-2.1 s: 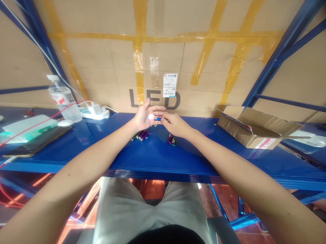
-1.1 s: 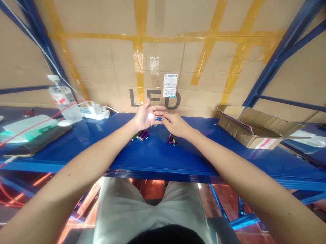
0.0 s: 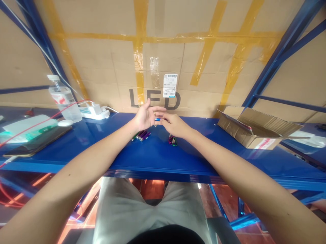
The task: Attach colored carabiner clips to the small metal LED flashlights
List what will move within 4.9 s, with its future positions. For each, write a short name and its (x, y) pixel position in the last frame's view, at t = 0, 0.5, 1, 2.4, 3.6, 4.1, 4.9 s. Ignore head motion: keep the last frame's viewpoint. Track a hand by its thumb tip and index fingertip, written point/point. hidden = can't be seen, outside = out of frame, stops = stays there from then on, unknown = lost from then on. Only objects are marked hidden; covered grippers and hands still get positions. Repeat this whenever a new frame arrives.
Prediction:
left hand: (149, 97)/(166, 109) (147, 97)/(165, 108) (148, 96)/(166, 107) (161, 120)/(162, 118) (152, 122)/(155, 123) (159, 120)/(159, 119) (154, 123)/(155, 122)
right hand: (161, 120)/(153, 116) (163, 119)/(153, 117) (163, 119)/(154, 119) (165, 121)/(165, 118) (167, 120)/(165, 121) (166, 116)/(165, 115) (166, 122)/(165, 120)

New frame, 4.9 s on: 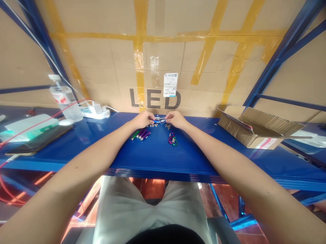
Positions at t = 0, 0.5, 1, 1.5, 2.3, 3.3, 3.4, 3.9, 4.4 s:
purple mini flashlight: (146, 135) (146, 135) (146, 135) (146, 136) (157, 125) (160, 126) stops
left hand: (154, 123)/(155, 122) (150, 116)/(149, 118) (151, 124)/(151, 125) (152, 138)/(146, 133) (160, 123)/(158, 124) (149, 127)/(148, 125) stops
right hand: (166, 121)/(165, 120) (174, 115)/(170, 113) (176, 120)/(168, 118) (174, 122)/(167, 122) (165, 122)/(165, 122) (162, 127)/(161, 126) stops

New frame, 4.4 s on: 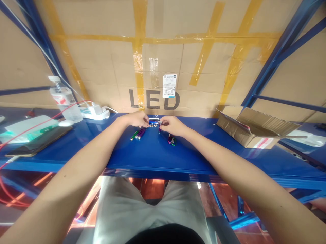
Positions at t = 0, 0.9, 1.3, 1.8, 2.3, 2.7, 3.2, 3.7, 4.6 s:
small silver button battery: (148, 124) (160, 121) (160, 122) hidden hidden hidden hidden hidden hidden
left hand: (148, 128)/(147, 128) (158, 123)/(162, 122) (157, 124)/(161, 124) (155, 117)/(158, 118) (149, 126)/(150, 127) (150, 128)/(150, 128) (148, 127)/(150, 127) (150, 129)/(152, 128) (150, 130)/(151, 130)

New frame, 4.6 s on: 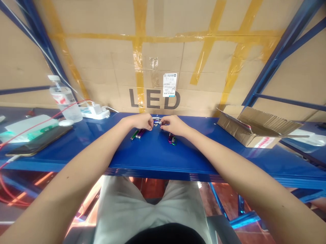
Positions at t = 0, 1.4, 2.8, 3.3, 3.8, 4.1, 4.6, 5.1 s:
small silver button battery: (152, 127) (161, 121) hidden hidden hidden hidden hidden hidden
small silver button battery: hidden hidden hidden (153, 125) (158, 117) (162, 120) (161, 120) hidden
left hand: (150, 130)/(151, 129) (159, 123)/(163, 123) (151, 128)/(151, 128) (152, 127)/(154, 127) (157, 120)/(157, 119) (160, 122)/(163, 123) (158, 122)/(162, 122) (166, 121)/(164, 117)
right hand: (161, 127)/(160, 127) (162, 126)/(161, 126) (163, 126)/(163, 127) (163, 126)/(163, 127) (163, 126)/(163, 127) (163, 126)/(162, 126) (163, 126)/(161, 126) (161, 119)/(163, 119)

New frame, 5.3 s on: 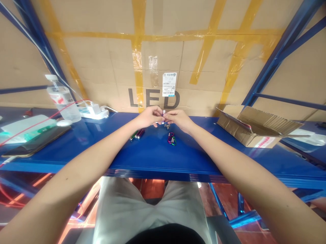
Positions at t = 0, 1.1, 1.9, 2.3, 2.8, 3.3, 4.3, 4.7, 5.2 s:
purple mini flashlight: (163, 117) (157, 114) (161, 119) (161, 119) (161, 119) (160, 117) (162, 116) stops
silver flashlight end cap with chain: hidden (167, 128) (165, 117) stops
left hand: (166, 120)/(163, 116) (160, 112)/(158, 111) (163, 120)/(165, 119) (164, 116)/(164, 118) (164, 116)/(160, 122) (164, 118)/(164, 120) (164, 115)/(165, 118) (164, 116)/(163, 120) (161, 116)/(162, 119)
right hand: (161, 116)/(162, 118) (171, 131)/(167, 131) (167, 116)/(166, 115) (166, 115)/(167, 115) (167, 115)/(167, 117) (166, 118)/(169, 121) (166, 110)/(169, 117) (167, 116)/(170, 120) (166, 116)/(171, 118)

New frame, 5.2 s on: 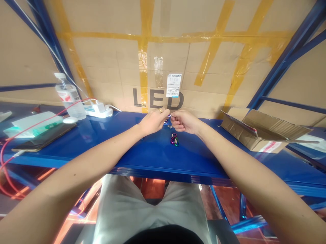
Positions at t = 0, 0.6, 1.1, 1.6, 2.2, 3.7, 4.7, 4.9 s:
silver flashlight end cap with chain: (171, 116) (170, 118) (171, 119) (170, 118) (166, 116) (163, 112) stops
purple carabiner clip: hidden hidden hidden (173, 137) (172, 135) (167, 117) (167, 121) (167, 121)
right hand: (170, 117)/(174, 119) (172, 119)/(175, 123) (171, 120)/(173, 122) (171, 118)/(173, 122) (171, 132)/(169, 132) (170, 118)/(167, 118) (172, 120)/(169, 123) (172, 121)/(168, 124)

